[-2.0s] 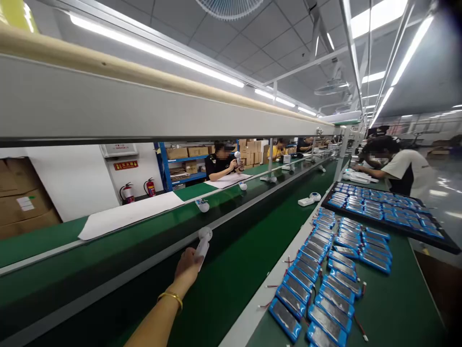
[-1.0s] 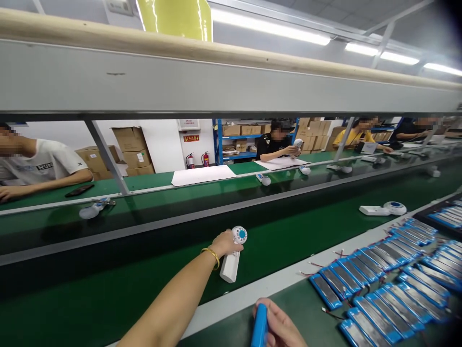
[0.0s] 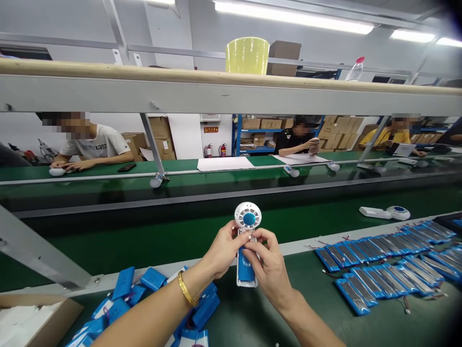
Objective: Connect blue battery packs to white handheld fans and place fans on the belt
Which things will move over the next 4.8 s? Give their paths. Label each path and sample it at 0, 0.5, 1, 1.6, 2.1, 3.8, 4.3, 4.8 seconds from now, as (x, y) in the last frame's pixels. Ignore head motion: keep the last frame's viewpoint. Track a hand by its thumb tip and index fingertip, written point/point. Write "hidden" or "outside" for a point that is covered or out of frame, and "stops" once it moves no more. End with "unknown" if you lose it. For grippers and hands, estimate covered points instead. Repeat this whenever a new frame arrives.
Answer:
white handheld fan: (247, 240) (211, 216) (195, 219) stops
white handheld fan: (385, 213) (385, 213) (385, 213) (385, 213) (385, 213) (385, 213) (318, 213) (291, 207)
blue battery pack: (246, 267) (210, 228) (190, 228) stops
blue battery pack: hidden outside (258, 325) (234, 261) (241, 280) (324, 233) hidden hidden
left hand: (254, 231)/(253, 224) (214, 212)/(213, 213) (216, 230)/(219, 223) (232, 259)/(234, 251) (232, 263)/(233, 268) (290, 229)/(291, 222) (308, 226)/(307, 221) (284, 212)/(281, 214)
right hand: (250, 248)/(243, 246) (272, 345)/(269, 334) unknown

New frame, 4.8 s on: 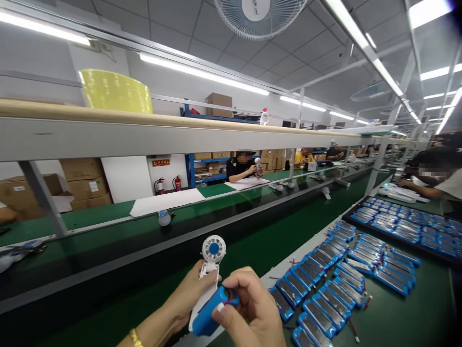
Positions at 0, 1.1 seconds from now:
left hand: (219, 270)/(219, 272) (146, 327)/(159, 310)

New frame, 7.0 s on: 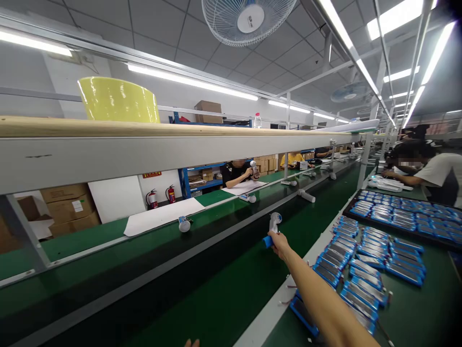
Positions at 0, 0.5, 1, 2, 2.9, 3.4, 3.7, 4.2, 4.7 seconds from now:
white handheld fan: (274, 226) (265, 229) (238, 267) outside outside outside hidden hidden hidden
blue battery pack: (268, 241) (256, 245) (243, 296) hidden outside outside hidden hidden hidden
right hand: (267, 233)/(268, 235) (257, 236)/(259, 237) (238, 274)/(239, 280) outside unknown

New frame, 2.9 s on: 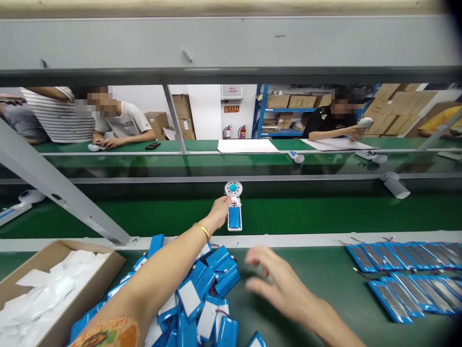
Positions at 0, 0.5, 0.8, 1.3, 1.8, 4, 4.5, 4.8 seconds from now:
white handheld fan: (234, 204) (214, 199) (16, 216) stops
white handheld fan: (395, 185) (395, 185) (395, 185) (395, 185) (395, 185) (395, 185) (339, 162) (327, 176)
blue battery pack: (234, 218) (157, 219) (2, 221) stops
blue battery pack: (256, 340) (261, 312) (261, 235) (258, 242) (262, 247) hidden hidden hidden
left hand: (235, 195)/(237, 199) (220, 205)/(220, 199) (248, 234)/(248, 230) (250, 229)/(252, 230) (251, 234)/(253, 236) (317, 198)/(317, 185) (309, 185)/(304, 183) (287, 193)/(289, 184)
right hand: (251, 286)/(246, 265) (267, 320)/(264, 299) (254, 244)/(257, 228) (262, 233)/(254, 237) (262, 243)/(249, 230) unknown

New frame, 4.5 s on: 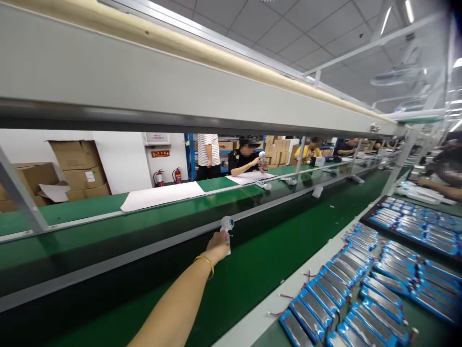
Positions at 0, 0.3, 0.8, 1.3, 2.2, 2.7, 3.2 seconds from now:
white handheld fan: (226, 233) (217, 260) (171, 328) hidden outside outside outside
left hand: (232, 242)/(228, 239) (206, 269)/(210, 249) (206, 298)/(202, 287) outside outside outside unknown

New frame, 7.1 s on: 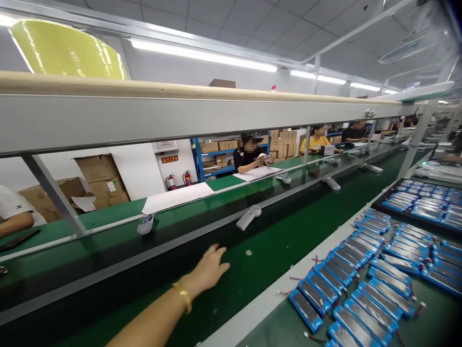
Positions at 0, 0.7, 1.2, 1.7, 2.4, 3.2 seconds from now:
white handheld fan: (248, 217) (240, 232) outside outside (102, 345) outside
left hand: (227, 265)/(225, 249) (235, 233)/(236, 233) outside/(177, 315) outside (105, 338)/(109, 336) outside

